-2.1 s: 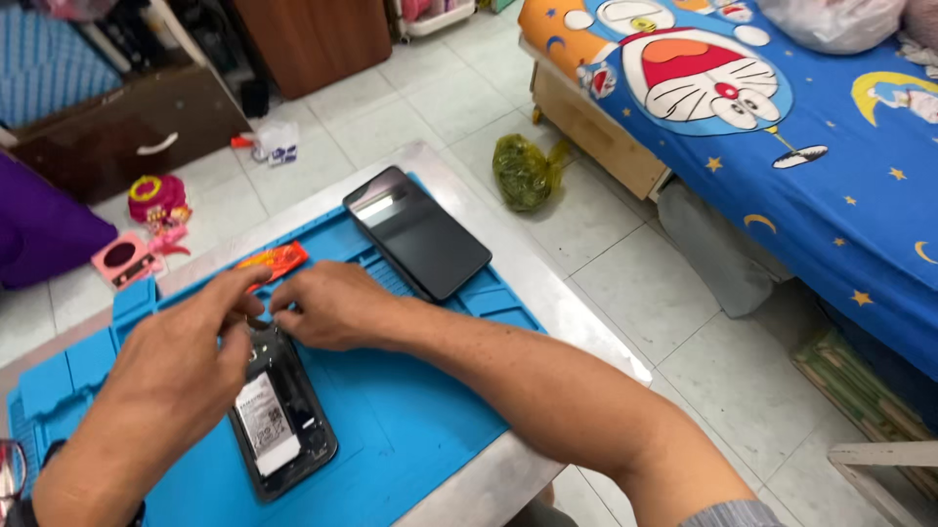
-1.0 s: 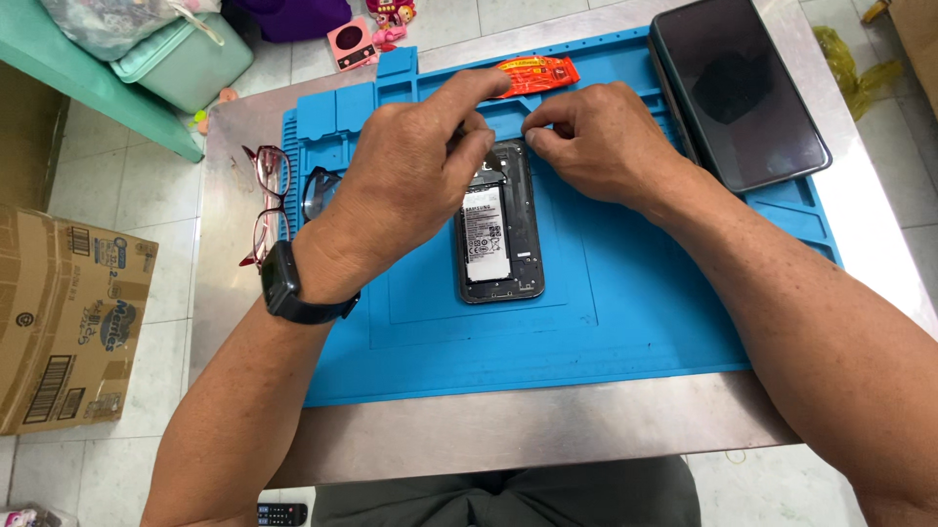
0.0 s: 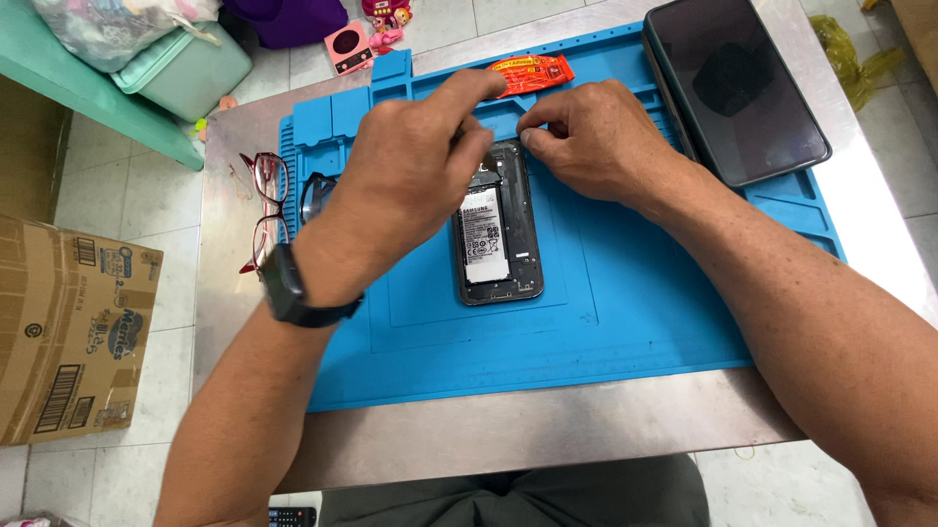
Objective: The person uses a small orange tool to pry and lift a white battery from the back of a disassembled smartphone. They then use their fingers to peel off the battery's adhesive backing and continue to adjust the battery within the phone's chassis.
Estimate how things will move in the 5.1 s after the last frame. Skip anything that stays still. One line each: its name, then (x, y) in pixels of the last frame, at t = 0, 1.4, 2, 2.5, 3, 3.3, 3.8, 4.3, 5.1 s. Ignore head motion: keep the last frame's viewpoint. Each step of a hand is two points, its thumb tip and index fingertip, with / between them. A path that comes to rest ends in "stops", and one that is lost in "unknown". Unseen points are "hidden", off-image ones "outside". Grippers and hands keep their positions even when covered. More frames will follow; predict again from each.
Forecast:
small dark precision screwdriver: hidden hidden (482, 124) hidden hidden hidden (488, 151) (441, 113) (458, 129)
left hand: (476, 127)/(499, 80) (488, 117)/(497, 93) (519, 123)/(509, 68) (483, 117)/(500, 87) (506, 126)/(548, 70) (517, 119)/(491, 65) (486, 135)/(498, 89) (440, 94)/(451, 60) (450, 113)/(481, 88)

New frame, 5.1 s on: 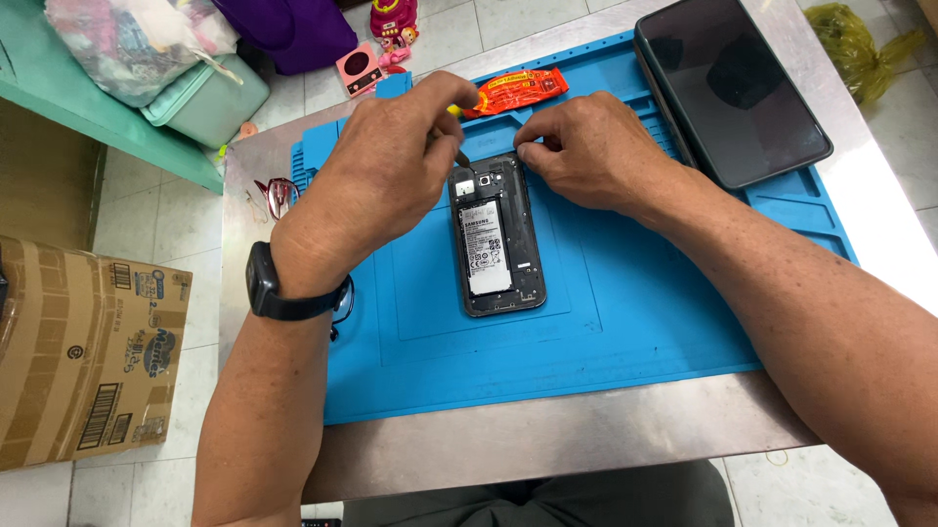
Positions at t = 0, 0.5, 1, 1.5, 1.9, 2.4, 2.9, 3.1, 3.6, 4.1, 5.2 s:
left hand: (445, 133)/(473, 108) (481, 106)/(452, 85) (448, 143)/(475, 87) (455, 122)/(464, 82) (457, 101)/(479, 85) (447, 121)/(466, 86) (447, 127)/(474, 85) (437, 131)/(473, 81) (475, 104)/(424, 132) (488, 123)/(470, 94) (455, 112)/(480, 90)

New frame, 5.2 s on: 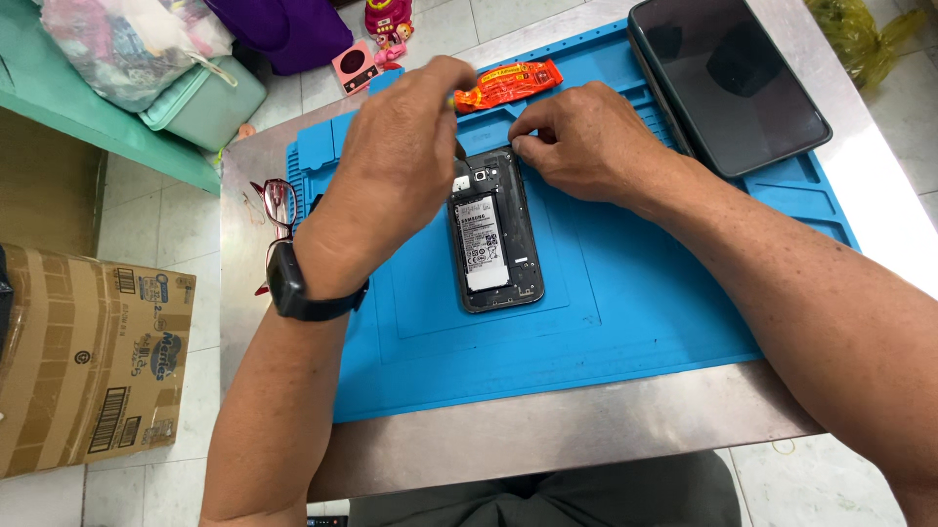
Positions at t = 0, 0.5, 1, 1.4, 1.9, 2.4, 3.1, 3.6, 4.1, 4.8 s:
small dark precision screwdriver: (459, 149) (459, 149) hidden hidden hidden hidden hidden hidden (402, 186) (411, 187)
left hand: (445, 106)/(470, 83) (441, 122)/(469, 72) (462, 110)/(453, 60) (476, 137)/(490, 91) (471, 122)/(462, 64) (464, 141)/(482, 63) (452, 131)/(468, 65) (395, 164)/(403, 105) (396, 153)/(390, 107) (407, 156)/(401, 110)

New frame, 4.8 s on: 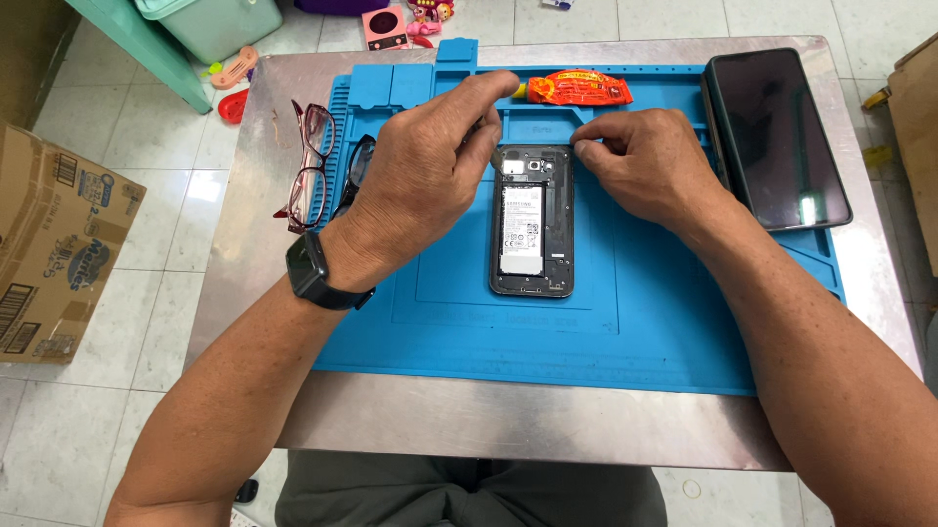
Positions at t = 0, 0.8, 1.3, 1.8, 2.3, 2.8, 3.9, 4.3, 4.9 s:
small dark precision screwdriver: (492, 155) (491, 140) (491, 131) hidden hidden hidden hidden hidden (505, 156)
left hand: (499, 123)/(513, 76) (517, 104)/(528, 52) (524, 125)/(524, 57) (511, 124)/(527, 80) (528, 129)/(512, 80) (512, 103)/(526, 86) (534, 138)/(556, 117) (535, 121)/(528, 79) (512, 104)/(511, 84)

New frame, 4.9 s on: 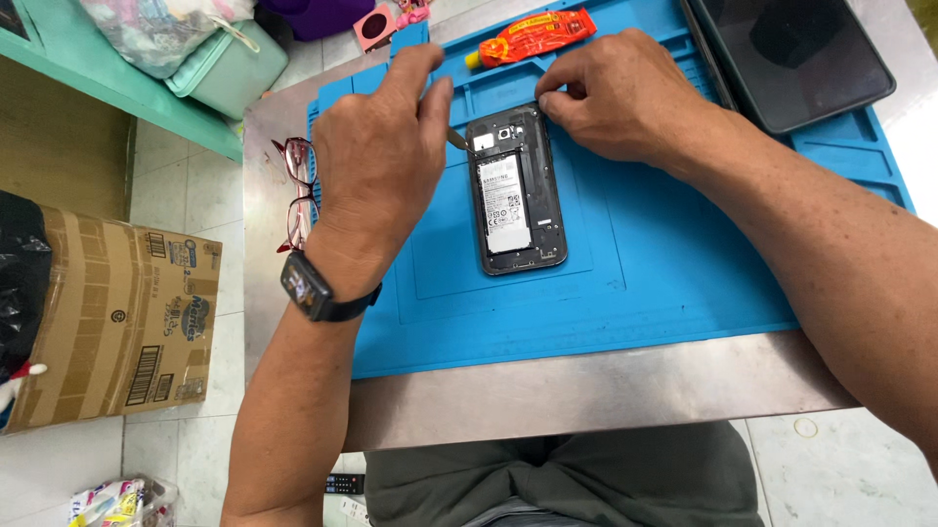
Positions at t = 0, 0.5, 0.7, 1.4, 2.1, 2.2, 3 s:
small dark precision screwdriver: (453, 136) (466, 140) (464, 141) (463, 145) (437, 253) stops
left hand: (443, 82)/(434, 63) (460, 89)/(459, 27) (429, 94)/(444, 38) (432, 108)/(463, 48) (425, 237)/(429, 192) (423, 236)/(430, 195) (418, 235)/(428, 198)

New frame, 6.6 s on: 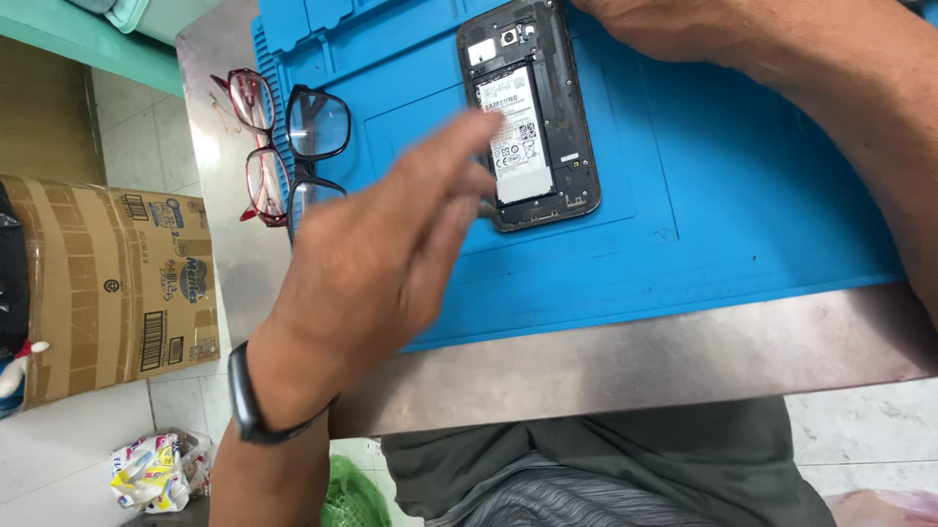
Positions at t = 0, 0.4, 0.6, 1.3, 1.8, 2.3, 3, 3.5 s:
small dark precision screwdriver: (485, 209) (451, 210) (425, 194) hidden hidden hidden hidden hidden
left hand: (462, 196)/(481, 125) (438, 195)/(469, 114) (457, 171)/(438, 89) (464, 225)/(505, 152) (479, 238)/(516, 189) (491, 225)/(498, 166) (494, 210)/(507, 149) (487, 278)/(525, 182)

